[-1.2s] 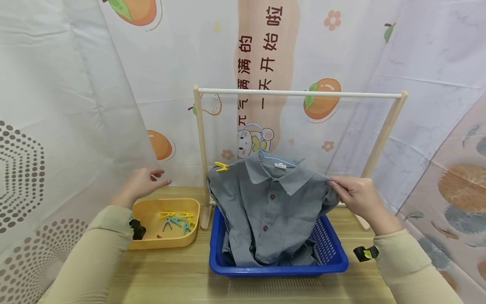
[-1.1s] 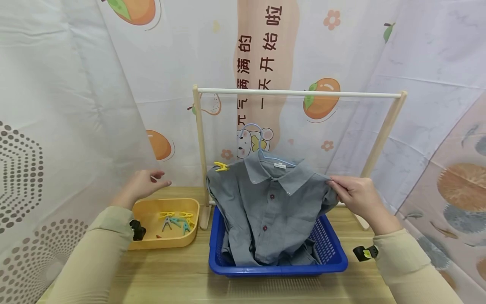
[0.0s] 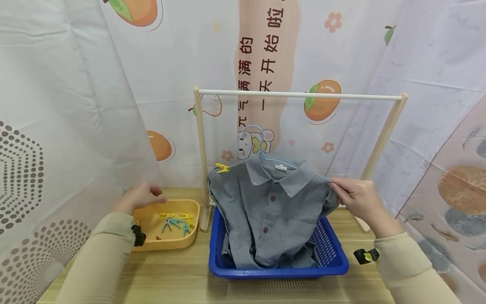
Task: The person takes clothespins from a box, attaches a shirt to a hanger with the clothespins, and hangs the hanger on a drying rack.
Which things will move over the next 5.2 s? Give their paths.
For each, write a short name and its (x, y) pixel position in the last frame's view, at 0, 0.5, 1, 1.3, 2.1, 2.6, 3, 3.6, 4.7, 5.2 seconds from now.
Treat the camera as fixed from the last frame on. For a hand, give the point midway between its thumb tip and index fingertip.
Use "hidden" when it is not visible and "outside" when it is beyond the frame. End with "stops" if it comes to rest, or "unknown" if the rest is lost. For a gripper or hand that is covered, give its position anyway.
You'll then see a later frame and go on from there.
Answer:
left hand: (160, 198) (159, 207) (159, 213) (160, 214) (158, 219) stops

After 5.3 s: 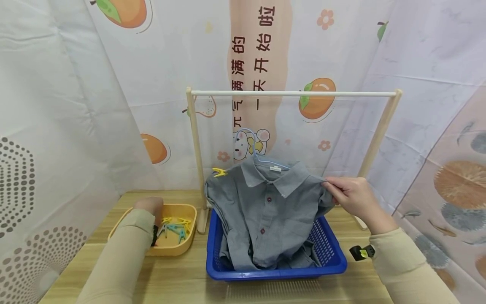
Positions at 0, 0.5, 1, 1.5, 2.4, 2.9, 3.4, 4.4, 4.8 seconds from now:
yellow clothespin: (166, 220) (165, 221) (165, 217) (167, 209) (173, 197) (175, 192) (176, 187) (186, 189) (188, 187)

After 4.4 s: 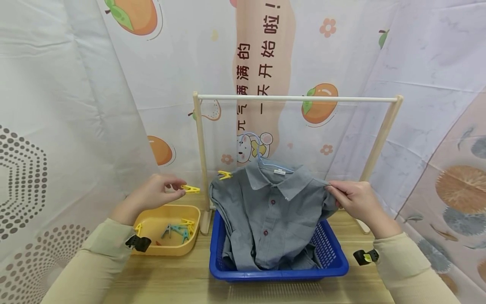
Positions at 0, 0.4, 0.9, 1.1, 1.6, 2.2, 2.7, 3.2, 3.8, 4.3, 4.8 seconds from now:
yellow clothespin: (191, 189) (193, 188) (197, 185) (201, 183) (208, 183) (219, 183) (224, 181) (230, 181) (240, 179) (255, 179) (264, 179)
left hand: (183, 191) (185, 191) (188, 187) (191, 186) (199, 185) (211, 183) (215, 184) (221, 183) (231, 181) (246, 181) (256, 180)

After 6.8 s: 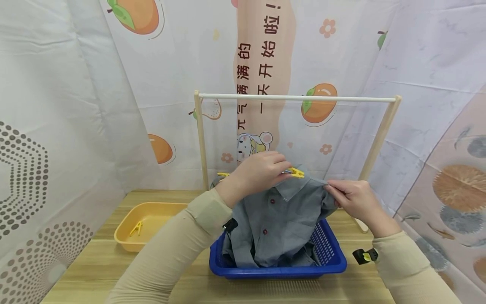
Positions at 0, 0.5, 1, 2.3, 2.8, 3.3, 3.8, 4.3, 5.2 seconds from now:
yellow clothespin: (296, 173) (304, 177) (310, 179) (311, 181) (309, 180) (310, 178) (312, 176) (314, 174) (319, 175)
left hand: (291, 174) (299, 178) (303, 181) (305, 180) (307, 178) (313, 181) (315, 180) (312, 175) (273, 162)

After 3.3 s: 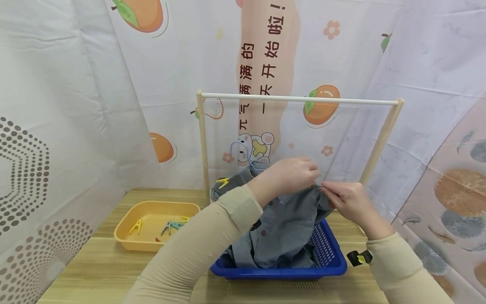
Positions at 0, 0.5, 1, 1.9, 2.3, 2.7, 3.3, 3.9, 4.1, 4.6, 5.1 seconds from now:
gray shirt on blue hanger: (272, 214) (272, 213) (272, 213) (274, 212) (276, 211) (277, 210) (280, 209) (285, 207) (286, 206) (289, 203) (294, 200)
yellow clothespin: (312, 180) (314, 178) (316, 176) (321, 176) (324, 176) (328, 173) (333, 172) (340, 170) (343, 169) (348, 168) (356, 166)
left hand: (315, 182) (317, 181) (315, 177) (276, 163) (251, 156) (232, 151) (219, 156) (213, 165) (211, 167) (208, 177) (213, 191)
right hand: (320, 192) (321, 190) (324, 190) (329, 188) (333, 187) (337, 186) (342, 184) (349, 182) (351, 182) (356, 180) (364, 179)

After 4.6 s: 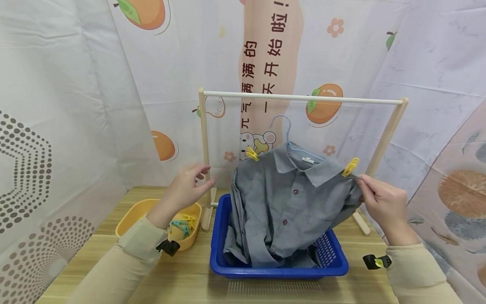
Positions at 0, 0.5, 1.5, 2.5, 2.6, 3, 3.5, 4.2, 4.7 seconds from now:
gray shirt on blue hanger: (291, 203) (296, 199) (303, 195) (303, 195) (302, 195) (304, 196) stops
yellow clothespin: (351, 167) (359, 166) (373, 165) stops
blue plastic basket: (278, 241) (278, 241) (278, 241) (278, 240) (278, 240) (281, 241) (286, 242) (295, 246) (302, 248)
left hand: (210, 176) (215, 190) (218, 206) (219, 224) (219, 224) (222, 224) (226, 225) (234, 225) (240, 226)
right hand: (359, 180) (367, 178) (384, 186) stops

